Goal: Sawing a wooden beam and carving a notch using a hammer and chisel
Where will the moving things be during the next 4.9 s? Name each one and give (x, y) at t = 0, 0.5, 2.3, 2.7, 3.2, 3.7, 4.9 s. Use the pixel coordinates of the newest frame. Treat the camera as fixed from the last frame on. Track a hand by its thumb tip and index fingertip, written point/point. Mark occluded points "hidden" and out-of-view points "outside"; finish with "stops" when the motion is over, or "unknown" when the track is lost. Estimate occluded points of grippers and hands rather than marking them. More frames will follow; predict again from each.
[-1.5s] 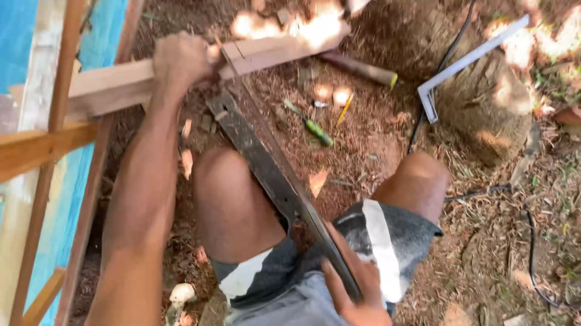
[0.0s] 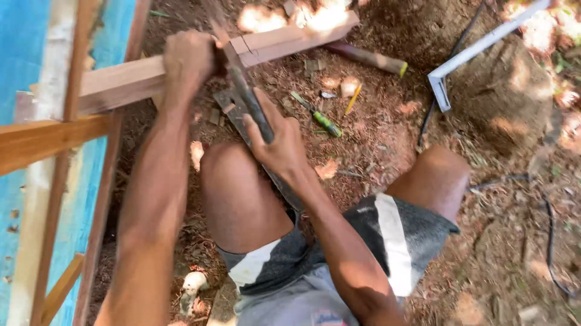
hand saw: (232, 59) (259, 96) (234, 53) (293, 164) (283, 146) (271, 110) (272, 118)
left hand: (224, 55)/(210, 57) (207, 42)/(211, 57) (214, 40)/(212, 48) (215, 56)/(208, 61) (219, 59)/(209, 60) stops
right hand: (249, 120)/(258, 91) (283, 149)/(288, 121) (260, 120)/(264, 91) (324, 242)/(331, 209) (315, 223)/(320, 193) (300, 184)/(301, 152) (298, 194)/(304, 163)

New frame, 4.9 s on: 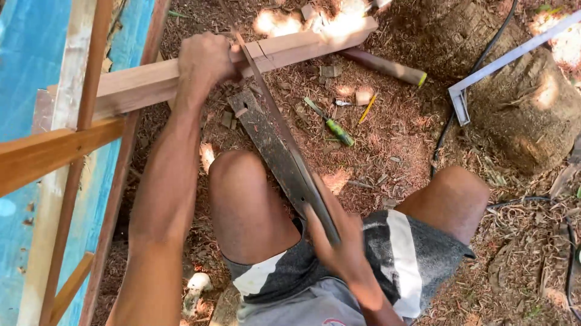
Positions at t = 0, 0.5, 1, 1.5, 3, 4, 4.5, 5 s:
hand saw: (283, 131) (252, 79) (258, 82) (264, 88) (267, 96) (553, 134) (465, 7) outside
notched wooden beam: (209, 69) (206, 70) (211, 70) (211, 65) (210, 67) (214, 67) (222, 60) (237, 64)
left hand: (231, 65)/(215, 69) (237, 58)/(218, 61) (228, 62)/(217, 65) (230, 66)/(219, 65) (228, 62)/(222, 66) (258, 92)/(263, 88) (184, 56)/(183, 73) (189, 83)/(184, 83)
right hand: (306, 210)/(314, 178) (273, 152)/(282, 121) (280, 150)/(287, 120) (291, 164)/(295, 134) (297, 180)/(304, 149) (532, 218)/(544, 200) (423, 87)/(444, 48) (419, 84)/(428, 61)

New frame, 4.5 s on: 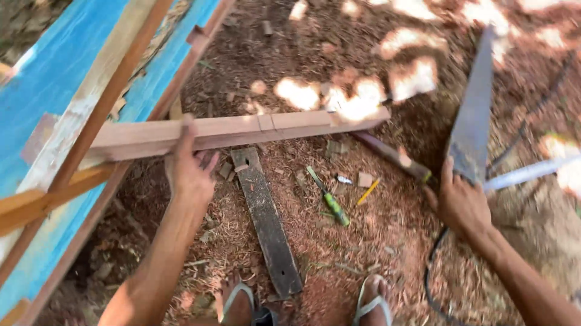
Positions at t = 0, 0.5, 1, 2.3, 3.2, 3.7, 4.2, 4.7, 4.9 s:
hand saw: (472, 127) (480, 112) (477, 118) (485, 117) (396, 164) (338, 195) (306, 149) (312, 147) (352, 212)
notched wooden beam: (227, 131) (242, 135) (233, 134) (231, 143) (229, 100) (225, 103) (229, 102) (222, 87) (224, 104)
left hand: (190, 122)/(187, 130) (189, 144)/(186, 140) (204, 150)/(188, 110) (263, 163)/(253, 110) (238, 95)/(235, 100) (236, 64)/(235, 77) (244, 92)/(238, 96) (250, 87)/(242, 93) (253, 90)/(244, 92)
right hand: (423, 189)/(448, 157) (420, 183)/(432, 163) (410, 183)/(421, 164) (474, 169)/(493, 152) unknown

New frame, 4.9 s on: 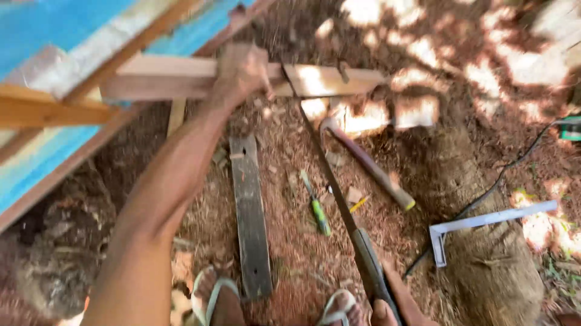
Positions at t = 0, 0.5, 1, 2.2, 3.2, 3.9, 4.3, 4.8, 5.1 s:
hand saw: (345, 213) (342, 188) (472, 192) (458, 165) stops
notched wooden beam: (241, 80) (243, 67) (242, 63) (236, 159) (249, 181) (254, 189) (254, 198) (282, 189) (282, 179)
green-handled chisel: (316, 206) (316, 206) (316, 206) (316, 206) (321, 207) (222, 199) (235, 209) (253, 186) (239, 164)
dark flat plank: (250, 216) (250, 216) (250, 216) (250, 216) (250, 216) (250, 216) (239, 218) (264, 202) (263, 218)
left hand: (272, 75)/(263, 74) (271, 67)/(263, 72) (284, 83)/(254, 62) (243, 199)/(210, 179) (272, 226)/(240, 210) (231, 203)/(226, 205) (250, 219)/(239, 217) (263, 196)/(260, 194) (253, 169)/(255, 159)
right hand: (375, 285)/(378, 247) (366, 262)/(372, 229) (464, 276)/(485, 257) (363, 199)/(362, 184) (319, 210)/(322, 208) (275, 222)/(275, 211) (241, 219)/(255, 209) (286, 206)/(289, 200) (352, 170)/(362, 158)

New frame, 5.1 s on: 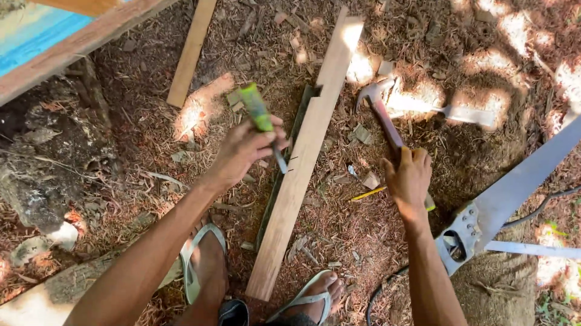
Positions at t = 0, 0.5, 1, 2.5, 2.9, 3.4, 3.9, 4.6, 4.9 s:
claw hammer: (397, 145) (404, 140) (429, 192) (417, 220) (347, 211) (298, 223) (307, 224) (309, 226) (311, 227)
green-handled chisel: (263, 124) (275, 142) (314, 174) (308, 163) (299, 166) (274, 159) (315, 167) (316, 149) (275, 124)
left hand: (277, 135)/(282, 122) (295, 157)/(294, 147) (312, 179)/(317, 172) (303, 179)/(309, 165) (303, 178)/(305, 163) (300, 153)/(291, 161) (333, 160)/(321, 165) (338, 153)/(322, 164) (293, 109)/(292, 122)
right hand: (382, 160)/(399, 150) (396, 145)/(405, 137) (398, 180)/(407, 207) (375, 202)/(391, 213) (334, 210)/(341, 219) (278, 223)/(296, 215) (286, 224)/(301, 220) (286, 225)/(300, 227) (289, 227)/(304, 227)

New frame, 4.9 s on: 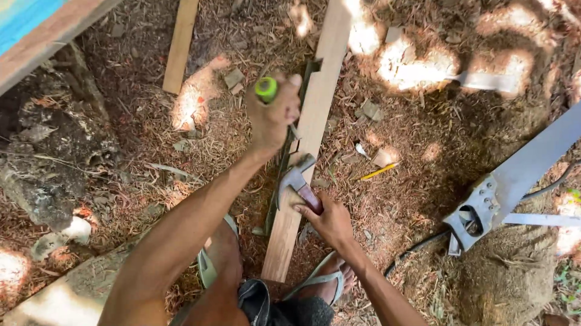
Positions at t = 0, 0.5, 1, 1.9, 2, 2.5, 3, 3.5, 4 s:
claw hammer: (320, 210) (321, 209) (380, 192) (373, 158) (377, 158) (376, 162) (381, 161) (415, 154) (381, 178)
green-handled chisel: (275, 104) (269, 109) (287, 138) (297, 175) (290, 187) (297, 93) (289, 98) (293, 132) hidden
left hand: (293, 85)/(294, 101) (280, 86)/(280, 105) (313, 123)/(300, 142) (321, 178)/(315, 179) (316, 184)/(307, 186) (317, 83)/(310, 97) (310, 90)/(308, 97) (318, 126)/(309, 137) (321, 145)/(313, 137)
right hand: (297, 210)/(312, 209) (299, 210)/(316, 212) (359, 204)/(366, 199) (357, 170)/(368, 167) (353, 163)/(365, 163) (356, 166)/(358, 160) (365, 165)/(366, 160) (388, 154)/(401, 158) (374, 181)/(376, 170)

